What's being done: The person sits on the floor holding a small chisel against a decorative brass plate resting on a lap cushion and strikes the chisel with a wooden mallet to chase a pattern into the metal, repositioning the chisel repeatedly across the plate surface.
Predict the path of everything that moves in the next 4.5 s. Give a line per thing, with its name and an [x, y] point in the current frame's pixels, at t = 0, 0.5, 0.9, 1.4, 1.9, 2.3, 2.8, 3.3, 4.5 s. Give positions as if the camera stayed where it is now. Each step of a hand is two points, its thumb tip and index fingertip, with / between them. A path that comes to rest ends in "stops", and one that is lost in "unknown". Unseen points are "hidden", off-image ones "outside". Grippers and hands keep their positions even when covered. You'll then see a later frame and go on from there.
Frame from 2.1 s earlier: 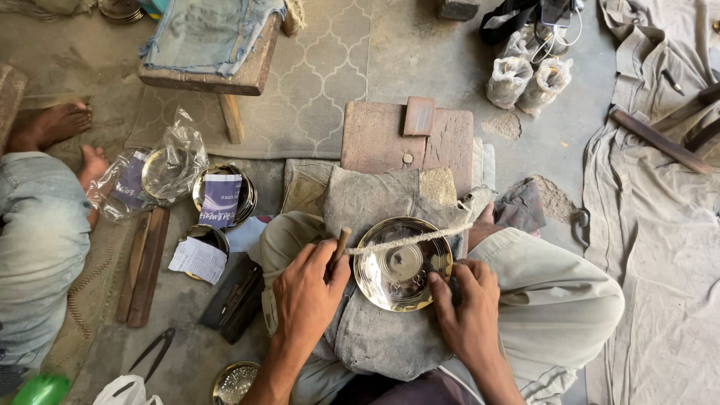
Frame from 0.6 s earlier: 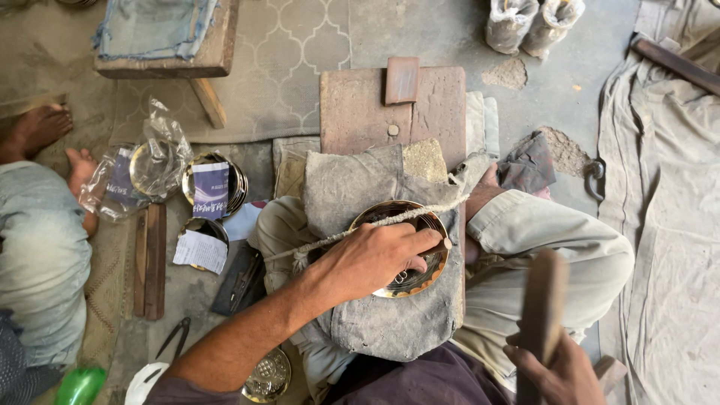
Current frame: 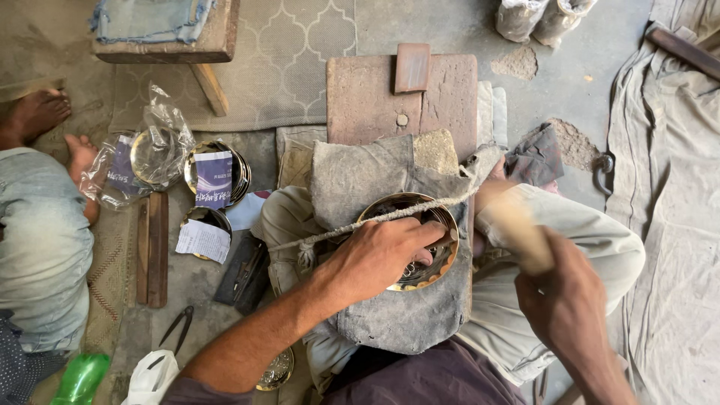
small metal chisel: [441, 237] [394, 233] [389, 236] [410, 230] [429, 233] [454, 262] [411, 232] [378, 246] [441, 249]
wooden mallet stick: [538, 256] [526, 212] [538, 233] [577, 199] [552, 232] [540, 309] [536, 223] [511, 217] [531, 287]
left hand: [427, 258]/[436, 235] [405, 246]/[391, 237] [404, 246]/[388, 243] [417, 248]/[405, 229] [430, 250]/[433, 222] [432, 262]/[450, 253] [413, 252]/[406, 234] [395, 252]/[376, 249] [430, 261]/[434, 247]
right hand: [524, 266]/[552, 238] [509, 218]/[487, 182] [524, 233]/[502, 204] [527, 238]/[580, 179] [551, 264]/[558, 227] [526, 315]/[542, 294] [532, 247]/[526, 219] [515, 215]/[498, 194] [537, 305]/[543, 272]

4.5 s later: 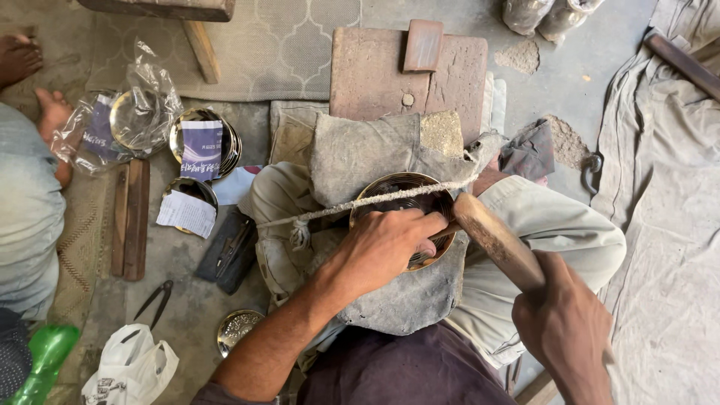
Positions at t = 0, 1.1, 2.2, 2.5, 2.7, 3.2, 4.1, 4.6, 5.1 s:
small metal chisel: [443, 231] [369, 219] [438, 207] [464, 234] [453, 225] [427, 207] [377, 217] [384, 210] [432, 215]
wooden mallet stick: [526, 273] [531, 212] [563, 206] [553, 284] [538, 302] [583, 205] [473, 181] [486, 163] [549, 243]
left hand: [432, 242]/[436, 229] [391, 228]/[377, 224] [432, 227]/[433, 200] [438, 244]/[457, 227] [437, 235]/[450, 223] [424, 230]/[422, 199] [399, 220]/[380, 225] [406, 222]/[386, 214] [434, 237]/[426, 215]
right hand: [532, 291]/[540, 259] [493, 242]/[522, 216] [561, 240]/[566, 200] [526, 299]/[543, 270] [518, 309]/[541, 288] [537, 246]/[566, 209] [502, 182]/[477, 145] [521, 178]/[497, 148] [552, 248]/[551, 216]

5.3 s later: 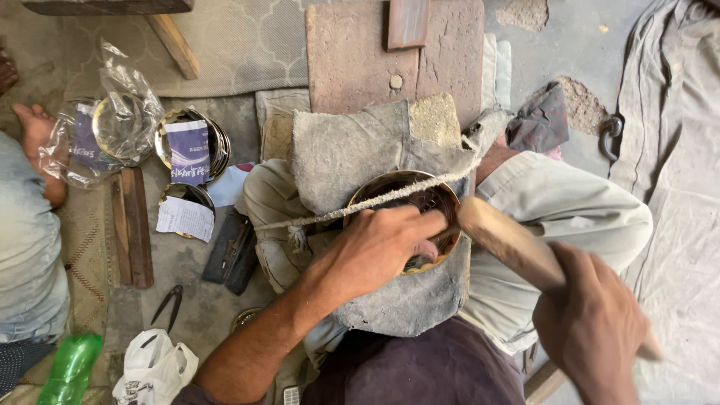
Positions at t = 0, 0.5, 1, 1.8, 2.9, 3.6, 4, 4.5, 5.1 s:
small metal chisel: [449, 232] [450, 225] [419, 207] [374, 224] [454, 253] [432, 219] [377, 214] [407, 204] [448, 231]
wooden mallet stick: [551, 273] [543, 294] [587, 211] [486, 186] [556, 298] [574, 228] [489, 188] [568, 238] [538, 263]
left hand: [437, 249]/[436, 230] [431, 243]/[436, 228] [421, 236]/[416, 201] [396, 235]/[371, 227] [429, 257]/[446, 247] [416, 243]/[419, 218] [391, 234]/[375, 216] [414, 228]/[407, 202] [423, 248]/[440, 228]
right hand: [554, 283]/[569, 250] [530, 306]/[553, 285] [546, 241]/[580, 211] [522, 195]/[493, 152] [523, 311]/[550, 286] [530, 268]/[558, 231] [525, 203]/[515, 164] [555, 256]/[571, 210] [535, 274]/[555, 250]

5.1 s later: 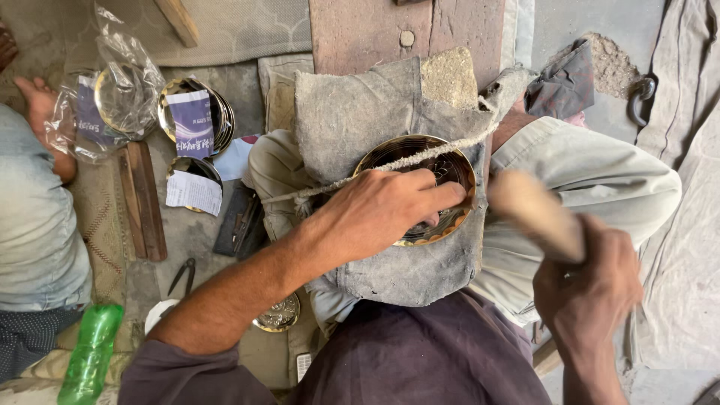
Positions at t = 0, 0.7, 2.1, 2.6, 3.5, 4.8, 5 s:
small metal chisel: [461, 199] [398, 187] [402, 177] [434, 183] [325, 192] [299, 205] [309, 200]
wooden mallet stick: [557, 233] [566, 171] [537, 144] [598, 144] [485, 186] [460, 209] [436, 190]
decorative brass plate: [414, 190] [414, 190] [414, 190] [414, 190] [408, 192] [398, 246] [388, 241]
knotted white rope: [380, 170] [380, 170] [380, 170] [380, 170] [380, 170] [380, 170] [323, 213]
left hand: [434, 217]/[452, 195] [416, 198]/[397, 172] [415, 200]/[396, 174] [435, 210]/[428, 172] [341, 203]/[323, 179] [307, 221]/[296, 217] [312, 221]/[302, 210]
right hand: [553, 245]/[577, 219] [567, 164]/[551, 130] [562, 172]/[544, 126] [584, 182]/[601, 129] [464, 213]/[493, 183] [433, 226]/[457, 197] [422, 217]/[444, 185]

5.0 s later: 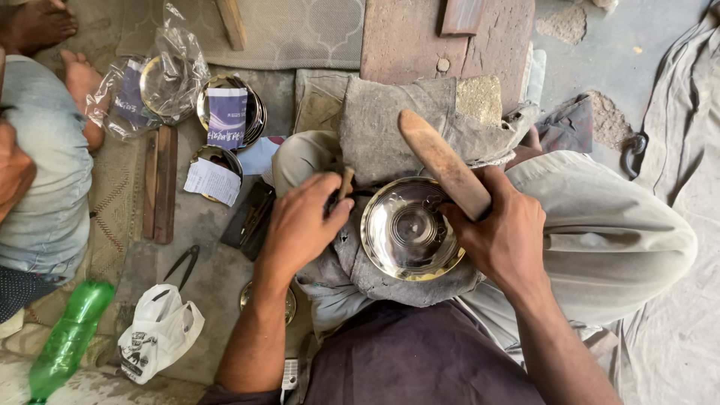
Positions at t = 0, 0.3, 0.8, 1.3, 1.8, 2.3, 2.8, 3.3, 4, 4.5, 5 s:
small metal chisel: [344, 186] [331, 181] [353, 167] [365, 189] [358, 187] [404, 178] [411, 183] [436, 174] [490, 221] [450, 173] [427, 174]
wooden mallet stick: [464, 186] [488, 205] [483, 161] [495, 201] [527, 207] [578, 185] [537, 134] [549, 153] [551, 279] [594, 216] [535, 160]
decorative brass plate: [413, 228] [418, 231] [424, 195] [428, 187] stops
knotted white rope: [362, 192] [361, 190] [389, 165] [414, 158] stops
left hand: [344, 204]/[336, 193] [335, 197]/[328, 196] [363, 175]/[350, 165] [383, 197]/[371, 193] [383, 200]/[367, 180] [429, 186]/[407, 180] [432, 185]/[413, 183] [448, 191]/[435, 173] [460, 219]/[476, 211] [449, 195]/[447, 163] [441, 187]/[425, 165]
right hand: [448, 208]/[470, 182] [458, 227]/[480, 202] [456, 185]/[494, 165] [461, 225]/[496, 199] [483, 232]/[512, 205] [540, 215]/[579, 184] [539, 134]/[525, 96] [577, 161]/[574, 124] [540, 280]/[562, 257] [558, 234]/[590, 210] [566, 171]/[554, 131]

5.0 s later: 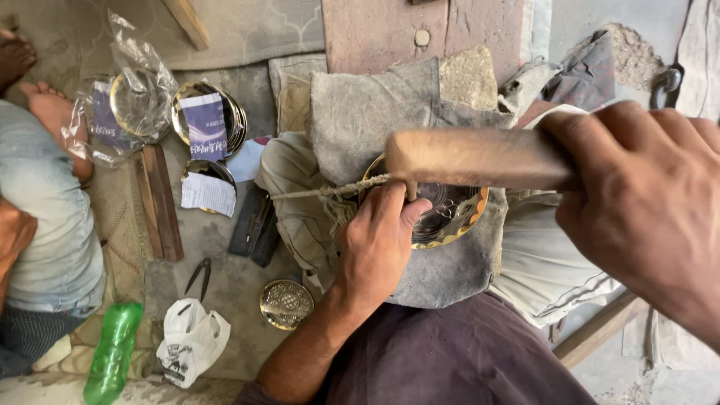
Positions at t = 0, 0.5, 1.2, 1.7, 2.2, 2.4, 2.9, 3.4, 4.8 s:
small metal chisel: [412, 191] [387, 200] [439, 191] [488, 230] [437, 185] [435, 189] [410, 188] [398, 195] [433, 190]
wooden mallet stick: [540, 160] [505, 162] [579, 178] [567, 279] [627, 206] [580, 196] [550, 137] [544, 165] [582, 232]
left hand: [430, 204]/[408, 181] [415, 205]/[391, 212] [446, 217]/[437, 185] [451, 237]/[470, 223] [439, 214]/[431, 173] [442, 210]/[434, 176] [427, 207]/[407, 186] [422, 208]/[398, 203] [431, 218]/[428, 182]
right hand: [579, 171]/[560, 122] [534, 162]/[514, 105] [603, 190]/[600, 155] [560, 282]/[578, 259] [585, 236]/[626, 200] [602, 203]/[610, 156] [583, 171]/[573, 130] [560, 173]/[558, 132] [569, 255]/[598, 221]

